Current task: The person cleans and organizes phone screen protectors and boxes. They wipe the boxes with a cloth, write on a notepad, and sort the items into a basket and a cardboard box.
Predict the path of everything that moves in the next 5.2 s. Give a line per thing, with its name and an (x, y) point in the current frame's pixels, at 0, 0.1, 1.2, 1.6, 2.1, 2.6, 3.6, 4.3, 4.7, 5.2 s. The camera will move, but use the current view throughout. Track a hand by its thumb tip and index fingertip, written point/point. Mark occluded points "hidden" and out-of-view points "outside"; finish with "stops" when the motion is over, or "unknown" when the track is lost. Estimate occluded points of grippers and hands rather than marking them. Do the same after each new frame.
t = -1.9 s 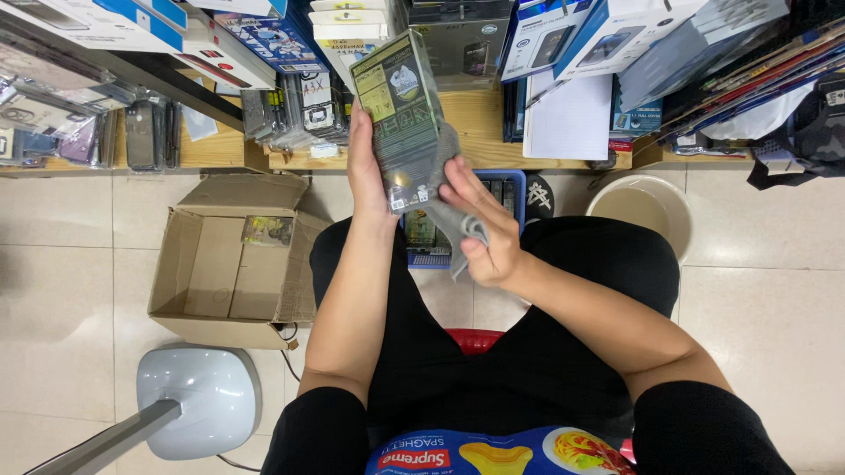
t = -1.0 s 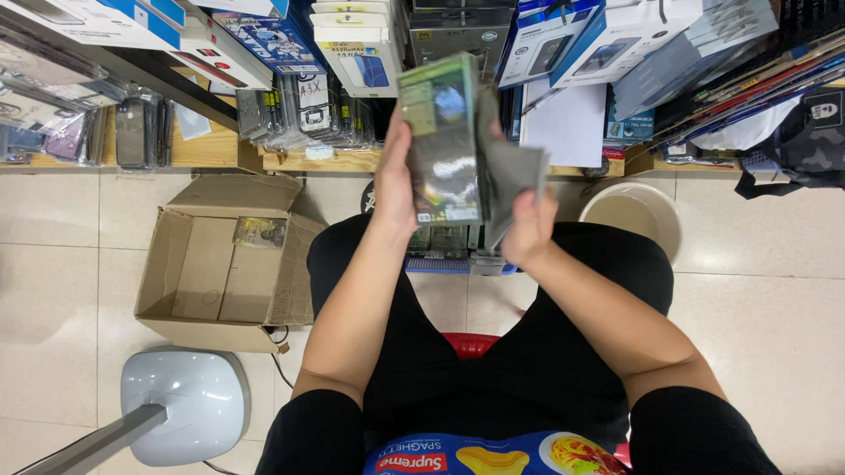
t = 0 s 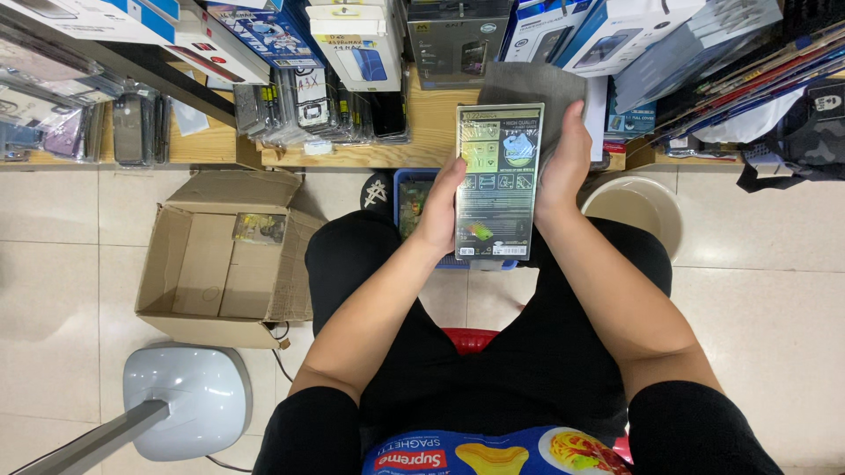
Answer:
holographic screen protector box: (498, 181) (498, 177) (486, 194) (438, 156) (463, 202) (430, 147) (469, 169) (435, 149) (489, 201) (409, 135)
gray cleaning cloth: (535, 90) (535, 86) (511, 127) (476, 158) (471, 139) (485, 165) (531, 123) (441, 175) (513, 132) (434, 180)
left hand: (464, 169)/(486, 144) (460, 162)/(491, 150) (482, 171)/(491, 130) (409, 123)/(405, 93) (459, 149)/(453, 112) (403, 113)/(399, 94) (455, 160)/(438, 122) (399, 142)/(444, 121) (481, 174)/(494, 137) (366, 104)/(404, 82)
right hand: (584, 110)/(546, 106) (579, 110)/(564, 103) (519, 155)/(515, 94) (501, 220)/(475, 191) (479, 205)/(454, 162) (498, 199)/(476, 161) (553, 131)/(531, 111) (422, 249)/(408, 188) (516, 155)/(521, 87) (445, 244)/(434, 181)

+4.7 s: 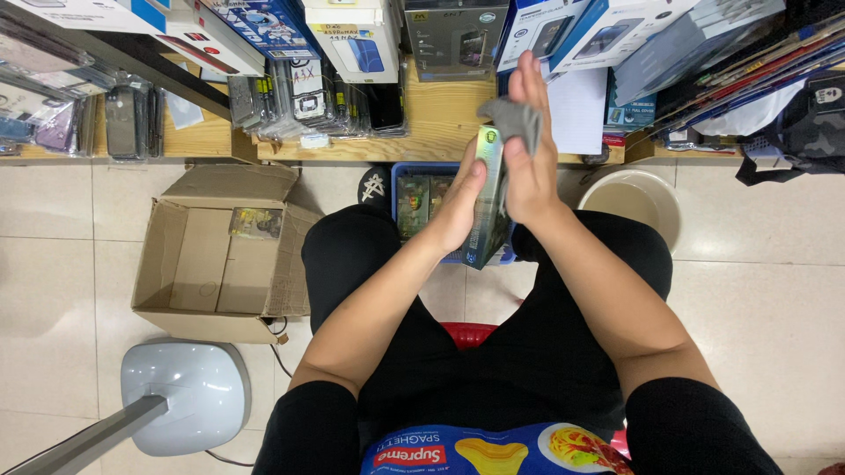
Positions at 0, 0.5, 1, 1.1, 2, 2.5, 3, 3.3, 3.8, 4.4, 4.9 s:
holographic screen protector box: (487, 195) (407, 128) (453, 175) (469, 188) (490, 179) (483, 173) (434, 133) (424, 133) (475, 189) (395, 137) (385, 140)
gray cleaning cloth: (512, 125) (431, 174) (471, 129) (484, 121) (538, 127) (533, 131) (452, 154) (432, 170) (496, 110) (441, 149) (439, 169)
left hand: (479, 168)/(492, 131) (362, 96)/(400, 75) (443, 141)/(461, 115) (459, 154)/(470, 116) (481, 207)/(492, 138) (478, 184)/(485, 131) (396, 99)/(436, 93) (402, 123)/(428, 99) (472, 148)/(492, 131) (364, 102)/(388, 85) (357, 133)/(380, 118)
right hand: (515, 148)/(520, 79) (443, 239)/(431, 175) (458, 196)/(455, 131) (481, 179)/(481, 113) (558, 140)/(510, 110) (551, 151)/(506, 114) (462, 234)/(434, 168) (420, 243)/(396, 182) (503, 132)/(491, 84) (442, 226)/(430, 166) (418, 233)/(409, 177)

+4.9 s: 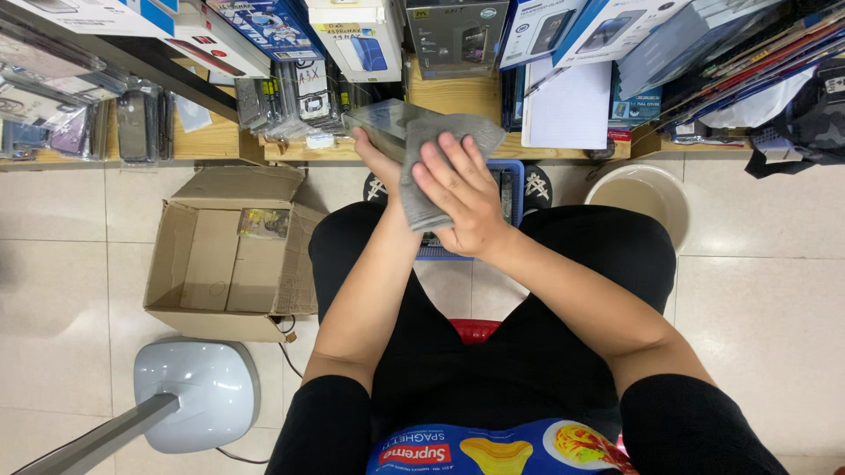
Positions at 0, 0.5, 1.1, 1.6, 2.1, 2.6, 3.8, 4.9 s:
holographic screen protector box: (389, 135) (378, 120) (419, 130) (393, 116) (428, 124) (400, 119) (385, 135) (458, 133)
gray cleaning cloth: (444, 161) (485, 135) (500, 159) (483, 172) (517, 151) (437, 180) (447, 23) outside
left hand: (362, 127)/(385, 113) (317, 113)/(342, 105) (389, 143)/(324, 126) (405, 144)/(314, 122) (374, 130)/(369, 78) (367, 100)/(417, 96) (348, 100)/(355, 80) (485, 173)/(480, 99)
right hand: (423, 225)/(413, 169) (519, 138)/(499, 139) (526, 153)/(491, 142) (524, 163)/(489, 153) (505, 146)/(504, 135) (425, 241)/(412, 191) outside (502, 141)/(498, 104)

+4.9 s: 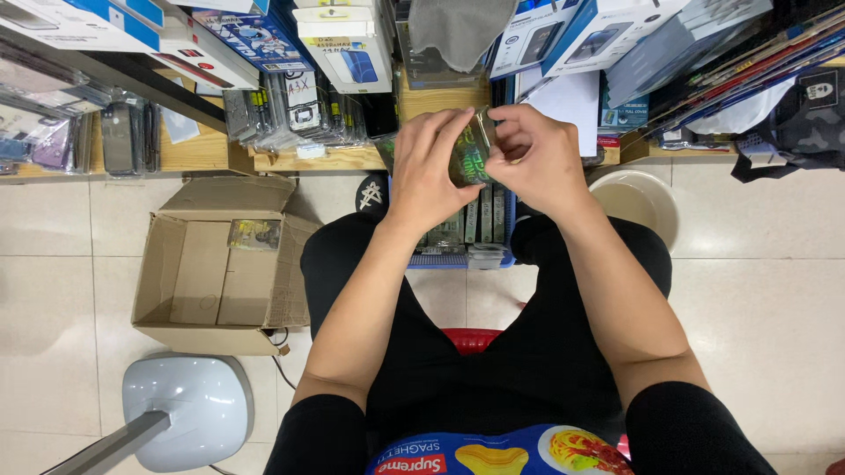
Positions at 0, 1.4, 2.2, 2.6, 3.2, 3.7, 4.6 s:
holographic screen protector box: (452, 149) (467, 108) (459, 104) (429, 100) (422, 70) (360, 48) (431, 109)
stack of white protector sleeves: hidden (473, 108) (462, 118) (467, 105) (472, 89) (476, 77) (562, 64)
left hand: (479, 187)/(473, 116) (482, 125)/(440, 99) (480, 159)/(430, 108) (456, 127)/(517, 81) (482, 117)/(547, 77) (402, 112)/(495, 12) (449, 121)/(418, 105)
right hand: (496, 156)/(491, 121) (507, 135)/(519, 118) (482, 157)/(483, 127) (502, 114)/(493, 111) (521, 86)/(489, 71) (500, 89)/(505, 64) (605, 68)/(613, 55)

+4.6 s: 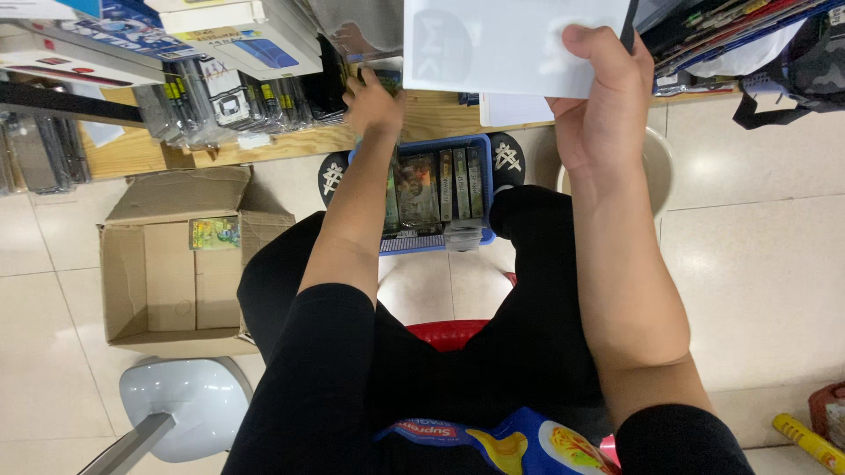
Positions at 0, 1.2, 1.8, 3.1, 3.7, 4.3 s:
holographic screen protector box: (380, 82) (334, 103) stops
stack of white protector sleeves: (515, 42) (449, 158) (389, 109) (427, 106) (425, 104) hidden
left hand: (406, 91)/(366, 76) (433, 192)/(480, 160) (425, 184)/(418, 103) (464, 228)/(451, 204) (476, 277)/(467, 260) (475, 273)/(462, 262)
right hand: (571, 47)/(581, 24) (445, 133)/(456, 91) (452, 105)/(398, 120) (427, 109)/(439, 112) (413, 130)/(450, 113) (418, 128)/(444, 121)

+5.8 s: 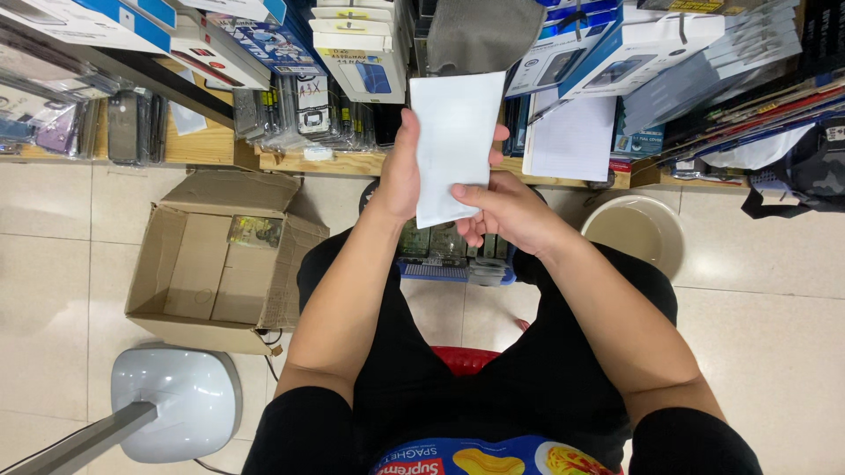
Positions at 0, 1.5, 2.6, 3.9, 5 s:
single white protector sleeve: (454, 148) (521, 221) (520, 238) (469, 176) (417, 161)
black screen protector with gorilla print: hidden (551, 125) (596, 130) (476, 174) (423, 140)
left hand: (406, 113)/(500, 130) (500, 204)/(564, 219) (509, 196)/(577, 216) (429, 149)/(512, 145) (379, 116)/(455, 113)
right hand: (453, 192)/(450, 211) (610, 127)/(544, 107) (692, 70)/(619, 49) (585, 114)/(581, 163) (436, 275)/(407, 218)

